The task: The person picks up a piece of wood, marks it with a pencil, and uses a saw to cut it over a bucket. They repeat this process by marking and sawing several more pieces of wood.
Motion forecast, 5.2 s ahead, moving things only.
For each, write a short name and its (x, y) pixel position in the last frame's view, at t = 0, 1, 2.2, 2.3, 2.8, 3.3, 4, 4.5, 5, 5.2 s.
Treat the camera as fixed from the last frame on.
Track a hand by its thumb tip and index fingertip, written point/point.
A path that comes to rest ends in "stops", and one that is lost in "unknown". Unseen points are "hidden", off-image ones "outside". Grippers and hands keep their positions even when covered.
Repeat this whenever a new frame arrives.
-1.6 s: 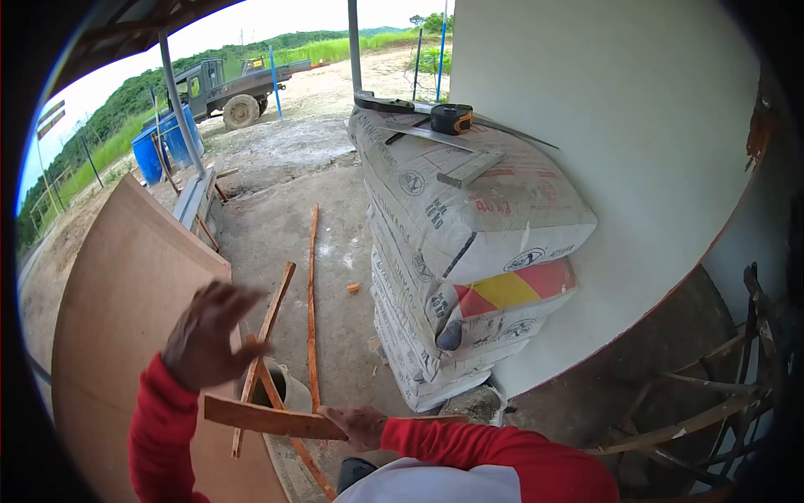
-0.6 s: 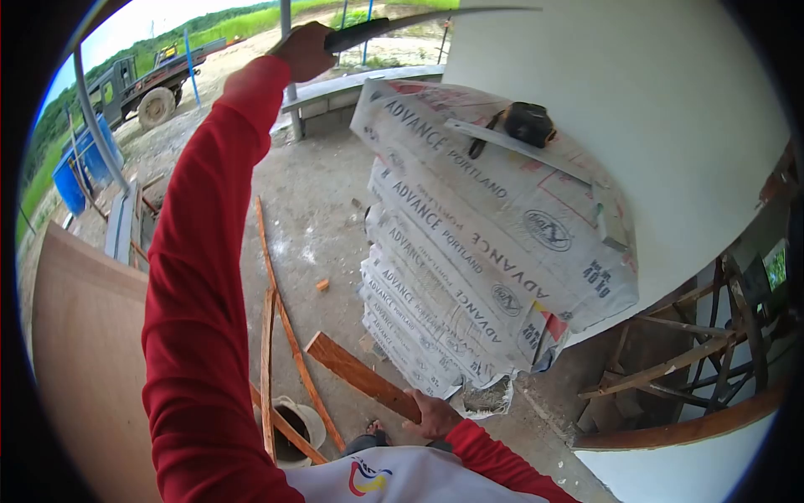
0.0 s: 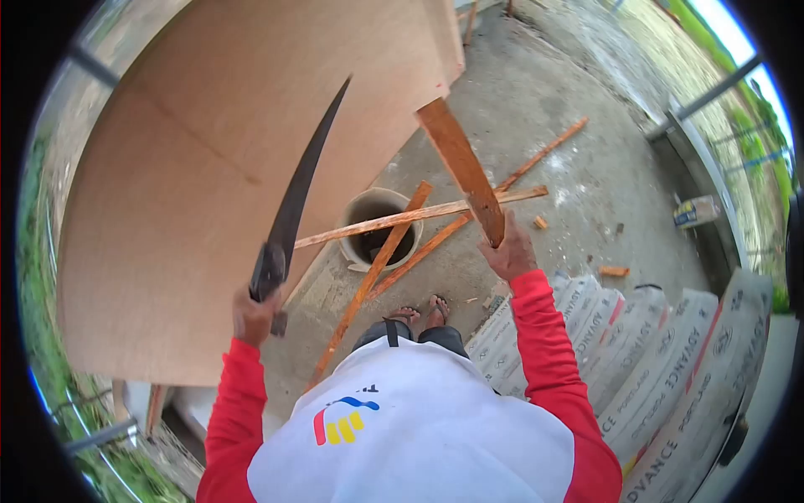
hand saw with black handle: (297, 195) (330, 379) (344, 397) (338, 398) (333, 425) outside outside (297, 418) (246, 382) (264, 378)
short wide wooden plank: (467, 174) (369, 229) (332, 331) (333, 333) (337, 319) (312, 461) outside (392, 440) (358, 308) (388, 262)
medium-length wooden strip: (421, 214) (352, 232) (410, 209) stops
left hand: (276, 292)/(274, 294) (348, 415)/(349, 417) (379, 416)/(378, 417) (374, 422)/(369, 422) (358, 422)/(357, 421) (415, 482)/(423, 478) (432, 482)/(440, 476) (284, 442)/(283, 438) (252, 424)/(253, 426) (269, 423)/(270, 423)
right hand: (486, 241)/(499, 211) (372, 241)/(355, 233) (344, 315)/(327, 321) (346, 317)/(328, 320) (355, 310)/(339, 309) (317, 451)/(305, 452) outside (391, 464)/(410, 452) (341, 312)/(336, 295) (364, 268)/(354, 257)

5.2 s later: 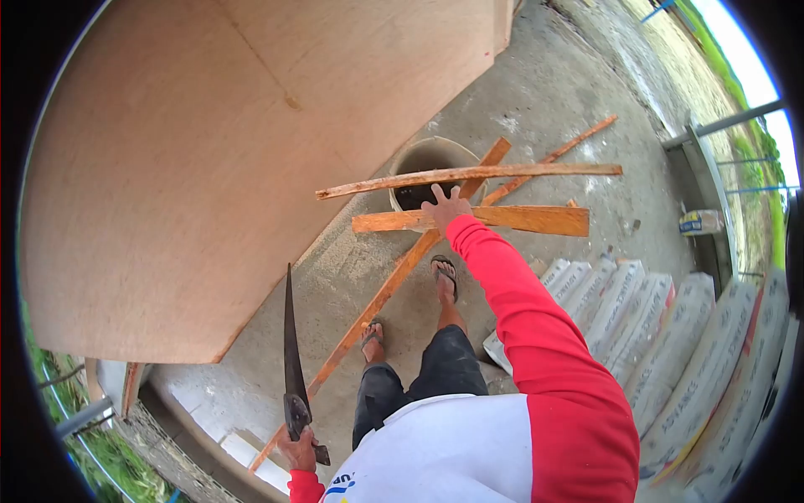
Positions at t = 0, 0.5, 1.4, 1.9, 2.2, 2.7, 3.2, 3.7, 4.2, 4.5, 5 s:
hand saw with black handle: (293, 365) (365, 344) (394, 295) (398, 238) (400, 227) (403, 234) (396, 230) (400, 231) (402, 225) (402, 230) (394, 214)
short wide wooden plank: (475, 218) (452, 186) (439, 175) (435, 167) (426, 159) (436, 166) (449, 162) (446, 164) (442, 165) (442, 166) (448, 159)
medium-length wooden strip: (465, 172) (465, 173) (429, 186) (429, 186) (429, 186) (429, 186) (429, 186) (429, 186) (429, 186) (429, 186) (432, 170)
left hand: (306, 429)/(306, 427) (401, 403)/(402, 406) (438, 342)/(426, 343) (446, 279)/(430, 280) (446, 263)/(431, 265) (448, 277)/(433, 280) (432, 268)/(415, 265) (429, 263)/(413, 258) (440, 261)/(419, 260) (433, 257)/(414, 256) (426, 255)/(407, 253)
right hand: (444, 222)/(430, 207) (444, 186)/(416, 169) (442, 171)/(407, 171) (440, 169)/(428, 161) (431, 156)/(418, 150) (437, 169)/(422, 157) (398, 190)/(410, 180) (385, 190)/(402, 186) (384, 191)/(402, 187) (388, 193)/(401, 187) (421, 204)/(409, 189)

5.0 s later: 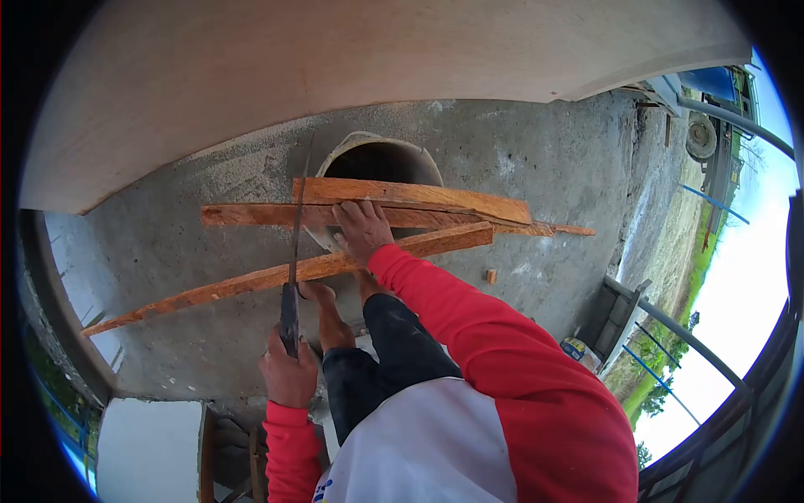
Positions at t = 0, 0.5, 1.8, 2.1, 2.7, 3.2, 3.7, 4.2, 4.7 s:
hand saw with black handle: (294, 251) (294, 252) (307, 264) (307, 281) (307, 326) (306, 306) (298, 261) (295, 222) (295, 218)
short wide wooden plank: (415, 196) (415, 196) (414, 196) (412, 201) (399, 206) (393, 206) stops
medium-length wooden strip: (383, 218) (407, 230) hidden hidden hidden hidden hidden hidden hidden
left hand: (300, 344)/(280, 323) (299, 338)/(281, 321) (323, 338)/(301, 317) (326, 355)/(302, 335) (327, 383)/(305, 368) (326, 374)/(304, 361) (319, 343)/(298, 328) (312, 295)/(295, 281) (311, 294)/(292, 280)
right hand: (341, 235)/(339, 207) (393, 229)/(401, 221) (336, 195)/(349, 175) (320, 193)/(340, 190) (305, 200)/(331, 200) stops

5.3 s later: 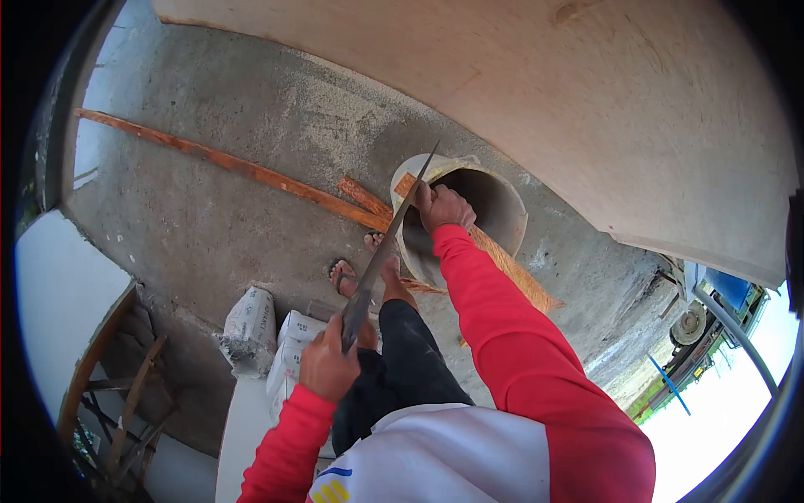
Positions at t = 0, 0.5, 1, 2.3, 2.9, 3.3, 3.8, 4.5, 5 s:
hand saw with black handle: (381, 254) (367, 278) (358, 298) (379, 276) (423, 184) (379, 256) (379, 254) (418, 201) (406, 220)
left hand: (354, 344)/(338, 315) (337, 377)/(323, 351) (325, 399)/(314, 374) (353, 382)/(337, 345) (394, 254)/(384, 220) (343, 349)/(333, 313) (337, 347)/(330, 310) (389, 270)/(380, 231) (370, 301)/(363, 264)
right hand: (421, 184)/(436, 197) (425, 184)/(436, 198) (424, 185)/(435, 199) (432, 182)/(442, 197) (428, 184)/(440, 199) (431, 181)/(442, 198) (439, 173)/(448, 191) stops

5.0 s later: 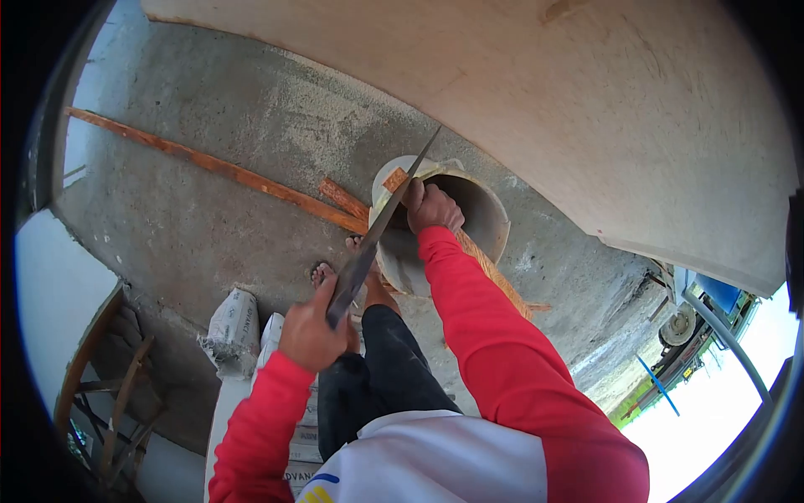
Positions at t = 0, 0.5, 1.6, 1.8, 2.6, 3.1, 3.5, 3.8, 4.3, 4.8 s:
hand saw with black handle: (376, 234) (363, 252) (320, 319) (376, 219) (349, 270) (365, 253) (353, 268) (354, 261) (300, 291) (230, 449)
short wide wooden plank: (466, 243) (466, 243) (409, 194) (400, 180) (456, 235) (465, 245) (464, 242) (462, 240) (454, 235) (298, 281)
left hand: (339, 317)/(331, 279) (329, 342)/(320, 303) (299, 386)/(289, 352) (350, 278)/(349, 248) (316, 353)/(307, 314) (333, 334)/(324, 301) (327, 345)/(317, 311) (329, 330)/(324, 297) (288, 347)/(276, 320) (249, 462)/(243, 453)
right hand: (416, 177)/(426, 194) (416, 181)/(425, 198) (413, 179)/(422, 195) (411, 177)/(421, 191) (414, 180)/(423, 197) (415, 185)/(425, 201) (416, 180)/(425, 196) (415, 178)/(424, 194) (417, 189)/(427, 204) (234, 260)/(282, 240)

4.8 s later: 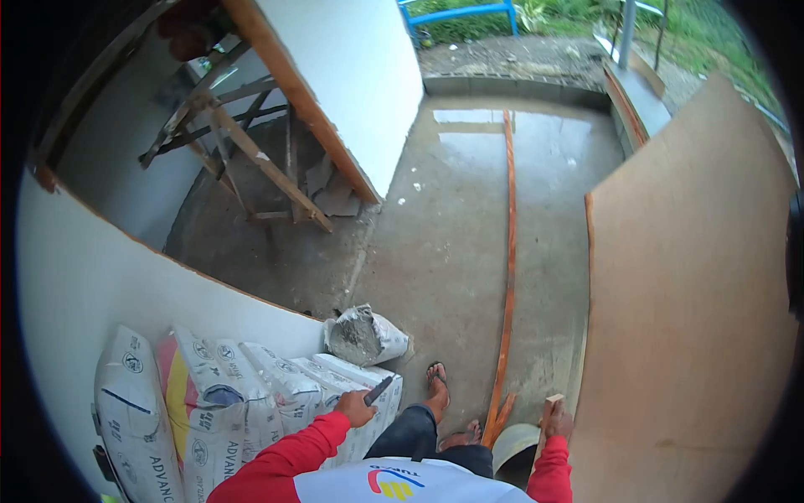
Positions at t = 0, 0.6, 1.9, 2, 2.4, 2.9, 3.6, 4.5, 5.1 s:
hand saw with black handle: (379, 389) (331, 326) (252, 252) (245, 249) (217, 255) (198, 257) (167, 282) (150, 300) (141, 310)
short wide wooden plank: (546, 428) (314, 134) hidden hidden hidden hidden hidden hidden hidden
left hand: (377, 409)/(371, 398) (336, 344)/(332, 344) (257, 253)/(258, 263) (250, 249)/(251, 259) (221, 251)/(223, 262) (199, 256)/(201, 265) (167, 278)/(170, 287) (170, 309)/(175, 314) (136, 307)/(140, 301)
right hand: (560, 400)/(555, 412) (292, 155)/(323, 119) (169, 44)/(171, 34) (173, 41)/(175, 34) (170, 41)/(174, 37) (154, 62)/(155, 59) (190, 173)/(194, 167) (136, 272)/(137, 274) (125, 315)/(124, 318)

